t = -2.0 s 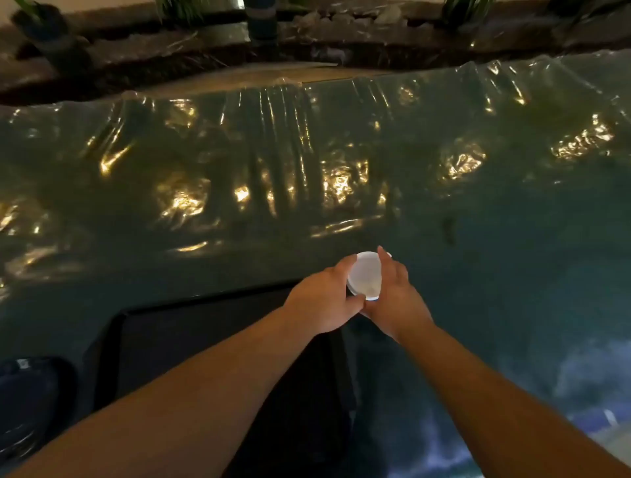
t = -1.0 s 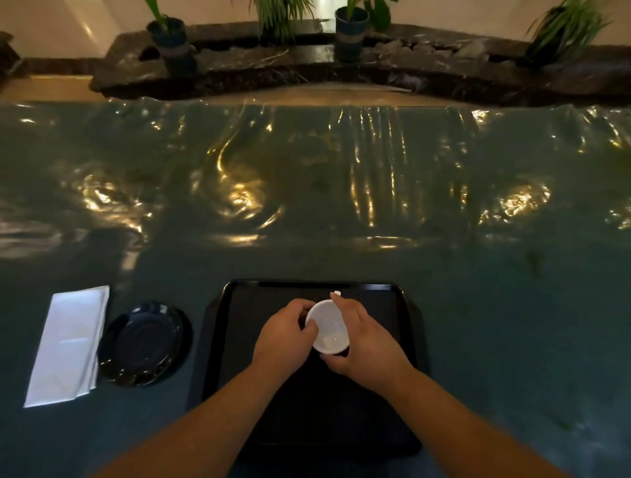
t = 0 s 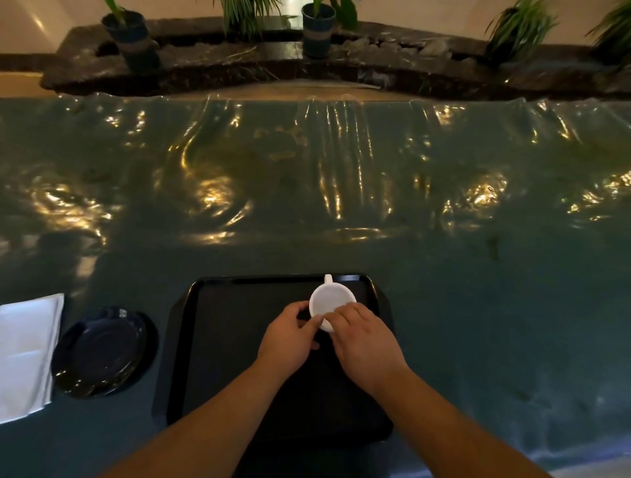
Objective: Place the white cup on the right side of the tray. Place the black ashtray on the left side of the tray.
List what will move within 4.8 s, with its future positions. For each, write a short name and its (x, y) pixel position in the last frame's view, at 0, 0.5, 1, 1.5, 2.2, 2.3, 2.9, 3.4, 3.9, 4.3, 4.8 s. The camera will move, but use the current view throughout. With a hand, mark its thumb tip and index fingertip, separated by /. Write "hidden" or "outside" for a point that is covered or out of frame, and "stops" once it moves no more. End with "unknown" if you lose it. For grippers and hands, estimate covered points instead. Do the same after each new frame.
white cup: (332, 306) (350, 293) stops
round black ashtray: (99, 352) (99, 352) (99, 352) (113, 350) (172, 317) (199, 317) (266, 331) (267, 335) (274, 322) (270, 312) (274, 316)
left hand: (320, 315)/(313, 305) (335, 294)/(325, 289) (180, 307)/(155, 287) (72, 352)/(37, 341) (141, 327)/(113, 302) (169, 327)/(144, 300) (253, 354)/(235, 310) (248, 377)/(216, 323) (259, 357)/(227, 314) (253, 346)/(231, 314) (120, 338)/(95, 319)
right hand: (334, 337)/(328, 319) (350, 321)/(348, 312) (214, 325)/(214, 286) (104, 342)/(112, 295) (157, 320)/(188, 270) (191, 320)/(217, 274) (272, 342)/(283, 297) (272, 376)/(282, 319) (279, 357)/(289, 308) (272, 346)/(285, 301) (142, 346)/(152, 302)

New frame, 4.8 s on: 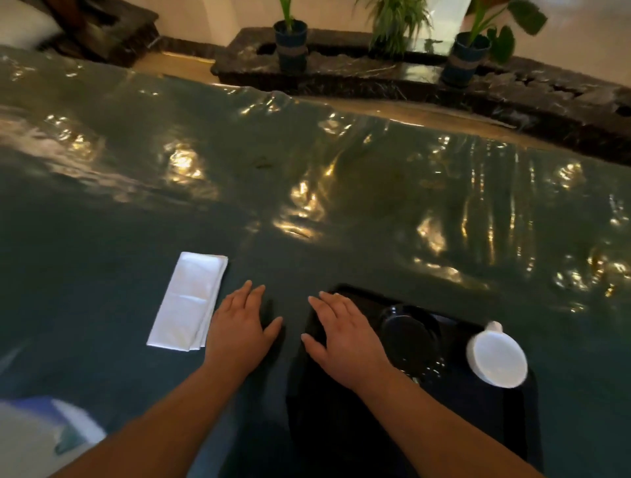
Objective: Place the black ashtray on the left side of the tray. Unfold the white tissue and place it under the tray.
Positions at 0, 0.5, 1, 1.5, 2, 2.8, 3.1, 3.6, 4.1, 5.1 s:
folded white tissue: (188, 301) (194, 298) (200, 296) (294, 296) (376, 337) (398, 427) (395, 425) (387, 427) stops
left hand: (281, 318)/(257, 291) (193, 306)/(162, 288) (191, 292)/(184, 297) (286, 286)/(280, 289) (383, 324)/(386, 321) (380, 391)/(379, 385) (367, 407)/(367, 382) (370, 434)/(369, 404) (411, 381)/(388, 327) (408, 376)/(386, 323)
right hand: (303, 334)/(312, 295) (203, 329)/(209, 292) (206, 320)/(219, 283) (302, 282)/(295, 283) (412, 332)/(434, 307) (455, 425)/(460, 419) (455, 440)/(458, 403) (433, 473)/(426, 439) (418, 387)/(443, 343) (416, 383)/(440, 343)

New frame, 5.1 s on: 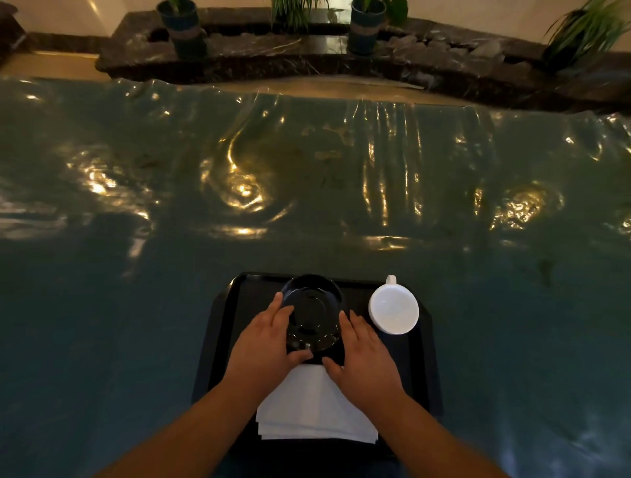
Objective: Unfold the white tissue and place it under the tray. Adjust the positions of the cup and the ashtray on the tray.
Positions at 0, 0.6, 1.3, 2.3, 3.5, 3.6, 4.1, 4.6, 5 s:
white cup: (393, 309) (393, 309) (394, 307) (398, 304) (402, 299) (401, 299) (393, 297) (372, 296) (373, 298)
left hand: (314, 349)/(290, 302) (377, 292)/(358, 294) (386, 310)/(370, 314) (385, 307)/(368, 305) (385, 294)/(367, 306) (358, 290)/(342, 287) (321, 349)/(279, 282) (321, 348)/(281, 279) (291, 366)/(279, 341)
right hand: (324, 352)/(344, 308) (412, 309)/(418, 330) (415, 296)/(424, 302) (423, 288)/(432, 309) (417, 285)/(430, 290) (403, 295)/(427, 276) (376, 316)/(402, 271) (355, 316)/(378, 271) (364, 366)/(369, 331)

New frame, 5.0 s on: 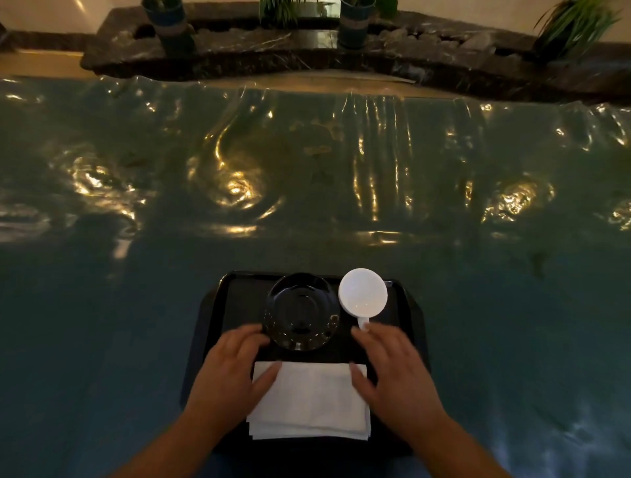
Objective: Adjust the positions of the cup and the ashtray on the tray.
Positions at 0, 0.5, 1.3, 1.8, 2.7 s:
folded white tissue: (310, 400) (308, 398) (304, 377) stops
left hand: (279, 365)/(268, 340) (276, 409)/(270, 380) (271, 383)/(266, 360) (271, 377)/(266, 350) (279, 285)/(260, 242)
right hand: (353, 363)/(358, 327) (346, 417)/(343, 380) (342, 391)/(338, 358) (341, 385)/(338, 352) (344, 289)/(349, 264)

